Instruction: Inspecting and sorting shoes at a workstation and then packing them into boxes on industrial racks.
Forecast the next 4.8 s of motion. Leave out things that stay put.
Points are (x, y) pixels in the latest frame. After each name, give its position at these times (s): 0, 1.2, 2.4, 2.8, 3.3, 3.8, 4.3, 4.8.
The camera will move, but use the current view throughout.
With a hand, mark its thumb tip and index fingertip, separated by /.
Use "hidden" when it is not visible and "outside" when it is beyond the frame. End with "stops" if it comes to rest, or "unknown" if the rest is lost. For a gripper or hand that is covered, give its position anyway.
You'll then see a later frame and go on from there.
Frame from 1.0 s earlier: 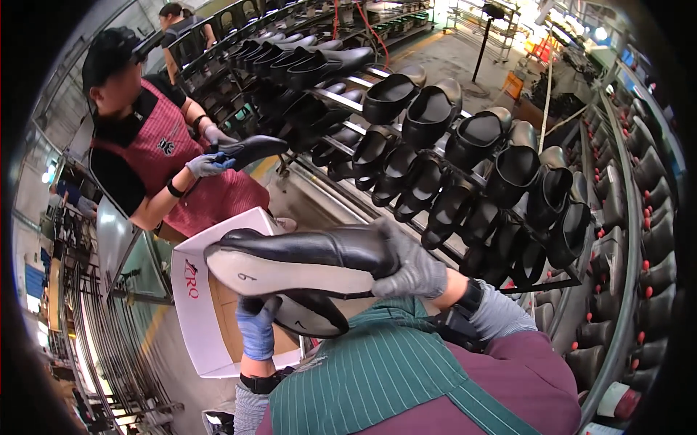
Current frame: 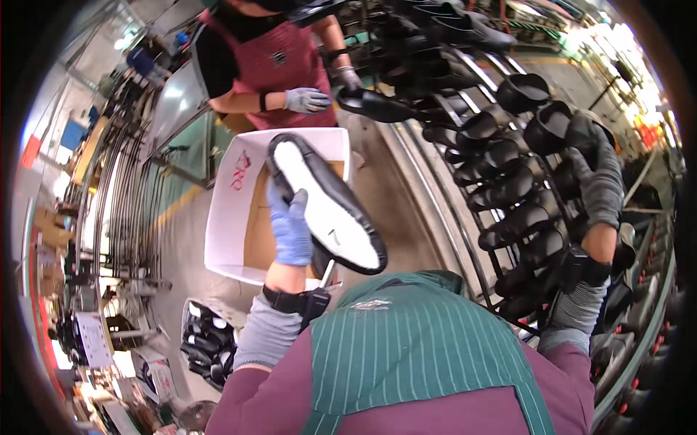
black slip-on shoe marked 7: (326, 204) (447, 185) hidden hidden hidden hidden hidden hidden
black slip-on shoe with white sole: hidden (314, 251) (314, 251) (314, 251) (314, 251) (314, 251) (311, 251) (285, 248)
left hand: (304, 194)/(282, 174) (292, 311)/(295, 310) (285, 319)/(292, 317) (260, 279)/(267, 282) (265, 278)/(270, 280) (250, 281)/(234, 275) (298, 268)/(301, 263) (282, 264)/(283, 260)
right hand: (577, 150)/(594, 124) (427, 231)/(441, 215) (460, 162)/(456, 141) (391, 271)/(388, 247) (420, 315)/(429, 300) (337, 269)/(336, 256) (327, 255)/(328, 251) (307, 253)/(315, 241)

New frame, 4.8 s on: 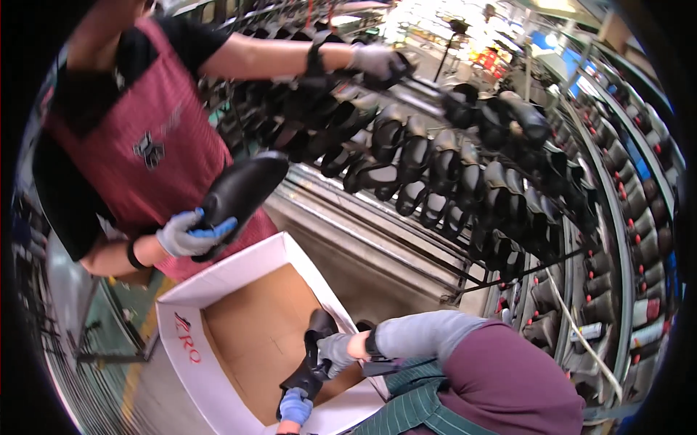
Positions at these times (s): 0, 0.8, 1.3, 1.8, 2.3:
black slip-on shoe with white sole: (302, 386) (378, 333) (419, 268) (501, 151) (424, 69)
black slip-on shoe with white sole: (321, 337) (570, 136) (574, 144) stops
left hand: (308, 400)/(304, 395) (347, 356)/(362, 344) (400, 296)/(416, 281) (402, 328)/(396, 312) outside/(357, 431)
right hand: (336, 375)/(330, 358) (561, 175)/(571, 162) (565, 229)/(564, 191) (538, 253)/(521, 208) (405, 79)/(418, 68)

